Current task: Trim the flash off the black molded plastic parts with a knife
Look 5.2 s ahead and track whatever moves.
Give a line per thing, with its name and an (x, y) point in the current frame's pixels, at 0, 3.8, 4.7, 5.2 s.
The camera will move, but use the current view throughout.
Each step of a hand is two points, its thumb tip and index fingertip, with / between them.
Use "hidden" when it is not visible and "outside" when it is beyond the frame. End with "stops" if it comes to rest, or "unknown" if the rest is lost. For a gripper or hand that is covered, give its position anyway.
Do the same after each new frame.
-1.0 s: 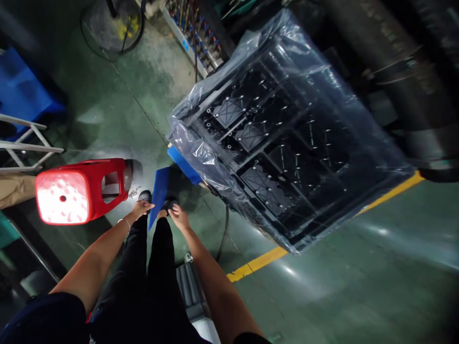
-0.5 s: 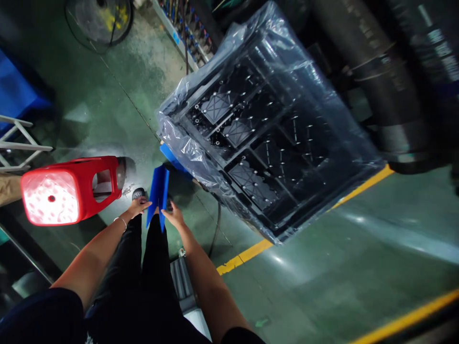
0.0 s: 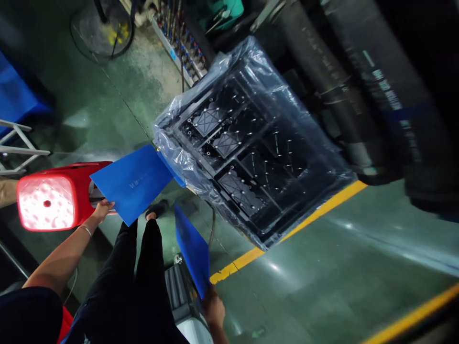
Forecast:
blue sheet with white lettering: (134, 183) (228, 153) stops
clear plastic liner bag: (250, 145) hidden (232, 162) (254, 150)

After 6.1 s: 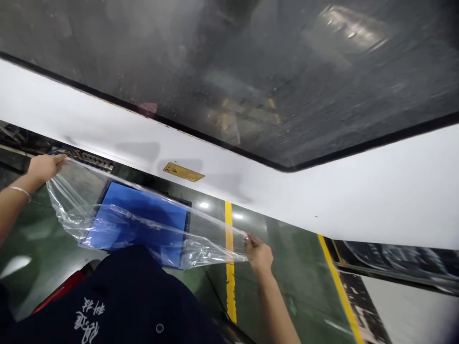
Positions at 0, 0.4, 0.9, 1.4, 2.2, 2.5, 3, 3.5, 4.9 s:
left hand: (68, 159)/(65, 156) (119, 226)/(120, 230) (142, 218)/(147, 212) (85, 240)/(94, 236) (138, 207)/(137, 205) (146, 211)/(148, 208) (157, 197)/(153, 201) (156, 199)/(157, 201) unknown
right hand: (242, 234)/(240, 232) (173, 222)/(176, 201) (163, 230)/(161, 230) (193, 260)/(199, 249) (175, 213)/(170, 216) (156, 209)/(154, 213) (152, 213)/(154, 201) (142, 206)/(141, 204) (141, 207)/(145, 206)

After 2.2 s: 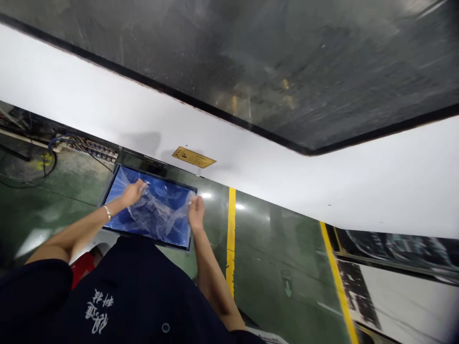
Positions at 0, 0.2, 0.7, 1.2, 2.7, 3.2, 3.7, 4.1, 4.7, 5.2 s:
left hand: (147, 194)/(146, 193) (155, 198)/(157, 195) (166, 185)/(162, 188) (165, 187)/(165, 189) unknown
right hand: (185, 201)/(179, 204) (165, 196)/(163, 200) (161, 200)/(163, 188) (151, 193)/(149, 191) (149, 195)/(153, 194) (153, 205)/(151, 208) (152, 195)/(153, 198) (153, 195)/(152, 196) (156, 196)/(155, 198) (151, 209)/(153, 213)

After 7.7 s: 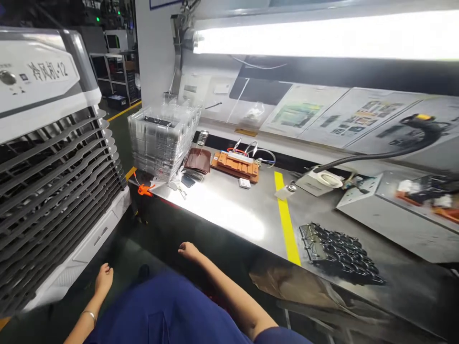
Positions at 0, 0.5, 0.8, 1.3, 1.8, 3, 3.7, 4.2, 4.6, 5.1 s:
printed white label sheet: hidden hidden hidden (202, 180) (217, 188) (227, 197) (227, 180) (222, 179) (227, 176) (233, 178)
left hand: (111, 268)/(114, 266) (159, 217)/(157, 214) (179, 201)/(175, 202) (202, 175)/(201, 179) (210, 197)/(210, 202) (226, 201)/(217, 196) (223, 192)/(222, 190) (225, 189)/(226, 191) (222, 183)/(220, 188) (217, 173)/(217, 180)
right hand: (176, 249)/(178, 247) (182, 164)/(183, 163) (187, 156)/(186, 158) (216, 186)/(210, 187) (224, 179)/(221, 182) (237, 199)/(240, 204) (233, 194)/(230, 193) (228, 191)/(225, 192) (241, 184)/(238, 187) (230, 184)/(227, 188)

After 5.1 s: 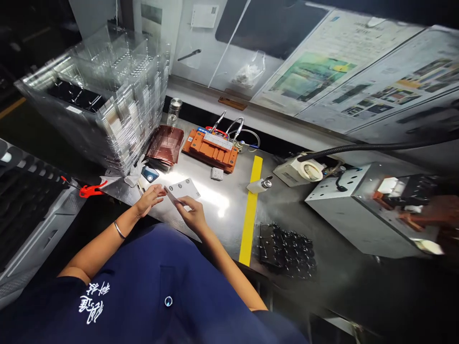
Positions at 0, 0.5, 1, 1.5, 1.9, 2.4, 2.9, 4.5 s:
printed white label sheet: (182, 191) (184, 206) (184, 214) (176, 215) (170, 210) (175, 202) (192, 206) (153, 154)
left hand: (160, 185)/(165, 189) (167, 203)/(166, 204) (165, 208)/(161, 210) (163, 202)/(156, 206) (157, 187)/(154, 190) (156, 184)/(154, 186) (168, 181)/(167, 183) (142, 162)/(141, 156)
right hand: (175, 202)/(173, 205) (183, 192)/(174, 188) (163, 205)/(166, 209) (161, 198)/(166, 203) (166, 190)/(171, 195) (174, 190)/(176, 193) (190, 189)/(195, 199) (156, 152)/(153, 152)

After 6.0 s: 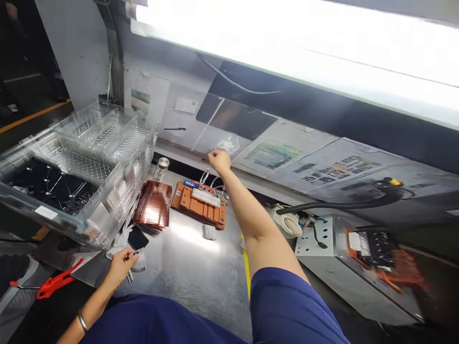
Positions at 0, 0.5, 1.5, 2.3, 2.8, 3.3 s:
white label with QR code: (137, 262) (146, 266) (147, 264) outside hidden hidden
left hand: (139, 256)/(137, 257) (148, 256)/(144, 260) (147, 256)/(142, 256) outside unknown

